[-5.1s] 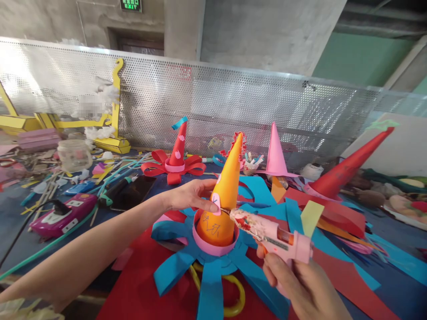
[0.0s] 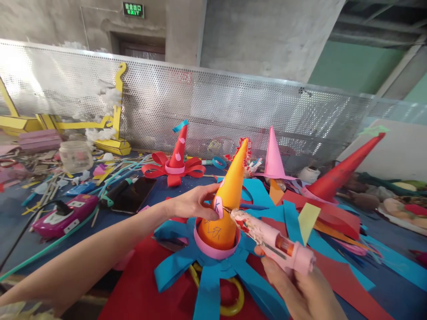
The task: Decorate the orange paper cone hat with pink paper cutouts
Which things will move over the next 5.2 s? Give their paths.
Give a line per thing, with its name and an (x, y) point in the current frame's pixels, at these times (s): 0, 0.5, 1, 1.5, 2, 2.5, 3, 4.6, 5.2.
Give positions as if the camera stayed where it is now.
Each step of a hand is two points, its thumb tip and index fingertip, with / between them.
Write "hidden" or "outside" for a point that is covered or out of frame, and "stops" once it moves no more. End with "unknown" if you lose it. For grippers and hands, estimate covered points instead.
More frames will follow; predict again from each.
orange paper cone hat with blue loop brim: (220, 222) (220, 221) (219, 222) (221, 223) (223, 195) (217, 183) (209, 180) (227, 165) (219, 171)
pale pink hot glue gun: (275, 244) (289, 250) (320, 246) (312, 248) (313, 262) (307, 261) stops
small pink paper cutout marked K: (218, 207) (218, 206) (216, 205) hidden hidden hidden (213, 172) (233, 151) (227, 163)
left hand: (222, 221)/(234, 198) (221, 220)/(235, 193) (193, 184)/(192, 184) (229, 216)/(222, 177) (237, 197)/(229, 170) (225, 201)/(227, 165) (205, 192)/(215, 156) (232, 160)/(234, 148) (225, 170)/(225, 160)
right hand: (266, 266)/(264, 250) (282, 277)/(280, 274) (312, 265)/(313, 254) (310, 258)/(313, 253) (311, 244)/(309, 238) (259, 208)/(255, 206) (257, 201)/(250, 197) (252, 207)/(245, 206) (253, 212)/(249, 214)

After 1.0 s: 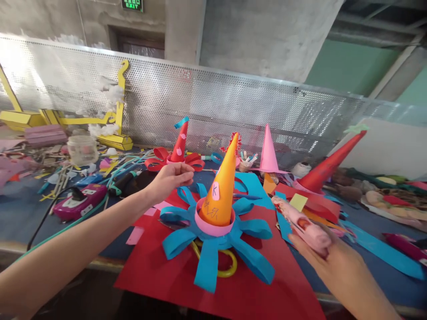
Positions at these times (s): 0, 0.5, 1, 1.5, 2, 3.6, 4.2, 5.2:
orange paper cone hat with blue loop brim: (218, 204) (219, 205) (221, 182) (216, 169) (209, 168) (225, 158) (218, 165) (220, 165)
pale pink hot glue gun: (304, 226) (298, 230) (298, 241) (293, 240) stops
small pink paper cutout marked K: (216, 191) hidden hidden hidden (213, 162) (230, 146) (226, 157) (227, 158)
left hand: (195, 173)/(194, 173) (226, 198)/(221, 168) (233, 182)/(227, 161) (223, 184)/(225, 155) (206, 177)/(215, 146) (229, 153)/(232, 143) (224, 163)/(223, 154) (226, 162)/(222, 154)
right hand: (294, 238)/(296, 230) (295, 236)/(298, 233) (295, 224)/(294, 220) (251, 192)/(249, 192) (249, 186)/(244, 184) (247, 197)/(241, 196) (248, 201)/(244, 203) (251, 200)/(245, 202)

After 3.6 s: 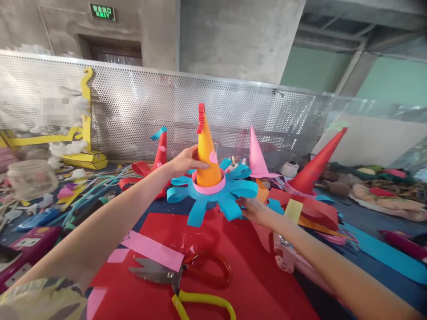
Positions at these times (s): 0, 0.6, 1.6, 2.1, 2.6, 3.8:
orange paper cone hat with blue loop brim: (208, 172) (203, 178) (206, 177) (207, 179) stops
small pink paper cutout marked K: (213, 156) (211, 168) (213, 167) hidden hidden hidden
blue pen: hidden (235, 218) (237, 218) (235, 218) (234, 236) (237, 242)
left hand: (212, 167)/(214, 154) (209, 176)/(208, 165) (212, 173)/(207, 164) (211, 179)/(209, 166) (188, 170)/(188, 170) (163, 318)/(163, 274)
right hand: (239, 211)/(232, 210) (241, 216)/(237, 218) (244, 215)/(237, 217) (243, 216)/(233, 217) (240, 230)/(236, 236) (156, 248)/(141, 303)

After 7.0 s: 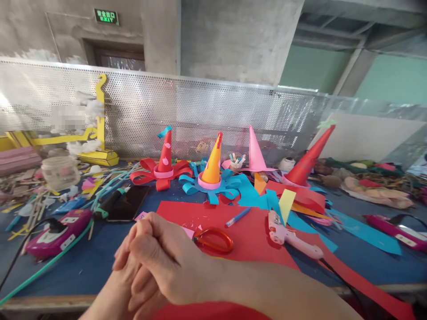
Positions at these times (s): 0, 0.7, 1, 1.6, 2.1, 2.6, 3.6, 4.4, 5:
blue pen: (238, 217) (238, 217) (238, 217) (238, 217) (238, 217) (228, 216) (236, 265) (211, 238) (238, 215)
scissors with red and yellow handles: (208, 240) (208, 240) (208, 240) (208, 240) (208, 240) (208, 240) (205, 250) (192, 224) (194, 224)
pink paper strip with a drawn star: (163, 225) (163, 225) (163, 225) (163, 225) (163, 225) (163, 225) (165, 220) (148, 217) (148, 217)
right hand: (129, 235)/(133, 256) (175, 206)/(169, 223) (126, 296)/(130, 227) (165, 283)/(142, 274) (240, 201)/(230, 204) (242, 208)/(233, 211) (238, 260)/(213, 243) (214, 227)/(202, 223) (225, 207)/(219, 204)

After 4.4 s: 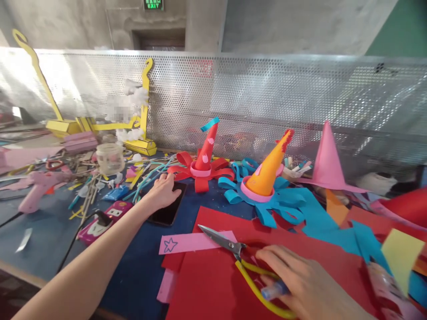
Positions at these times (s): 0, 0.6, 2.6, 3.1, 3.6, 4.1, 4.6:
blue pen: (275, 290) (358, 296) hidden (304, 253) (268, 250) (261, 229) (262, 230)
scissors with red and yellow handles: (244, 258) (260, 290) stops
left hand: (179, 190)/(176, 182) (184, 198)/(183, 186) (173, 180)/(174, 182) (171, 200)/(165, 185) (171, 172)/(174, 166) (164, 168)/(163, 162) (164, 167)/(163, 162)
right hand: (279, 274)/(259, 262) (317, 262)/(307, 256) unknown

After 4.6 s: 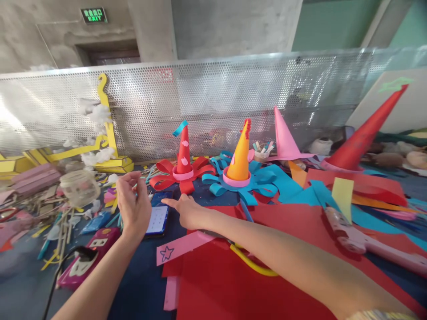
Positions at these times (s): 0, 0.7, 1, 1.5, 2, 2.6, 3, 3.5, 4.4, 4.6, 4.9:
blue pen: (246, 210) (247, 214) (247, 214) (246, 212) (246, 212) (245, 210) (256, 236) (247, 215) (250, 213) (248, 216) (240, 188)
left hand: (141, 180)/(139, 176) (140, 179)/(138, 176) (141, 179)/(138, 176) (139, 179)/(137, 176) (141, 179)/(138, 176) (140, 179)/(137, 175) (137, 179)/(144, 178) (195, 213)/(190, 228) (246, 204)/(236, 203) (258, 203)/(252, 207) (253, 188)/(247, 200)
right hand: (184, 219)/(162, 200) (177, 227)/(155, 223) (177, 226)/(156, 218) (172, 226)/(152, 211) (176, 231)/(153, 223) (190, 212)/(171, 202) (223, 204)/(211, 204) (252, 223)/(243, 208) (248, 213)/(238, 208) (248, 219)/(235, 208) (245, 204)/(243, 208)

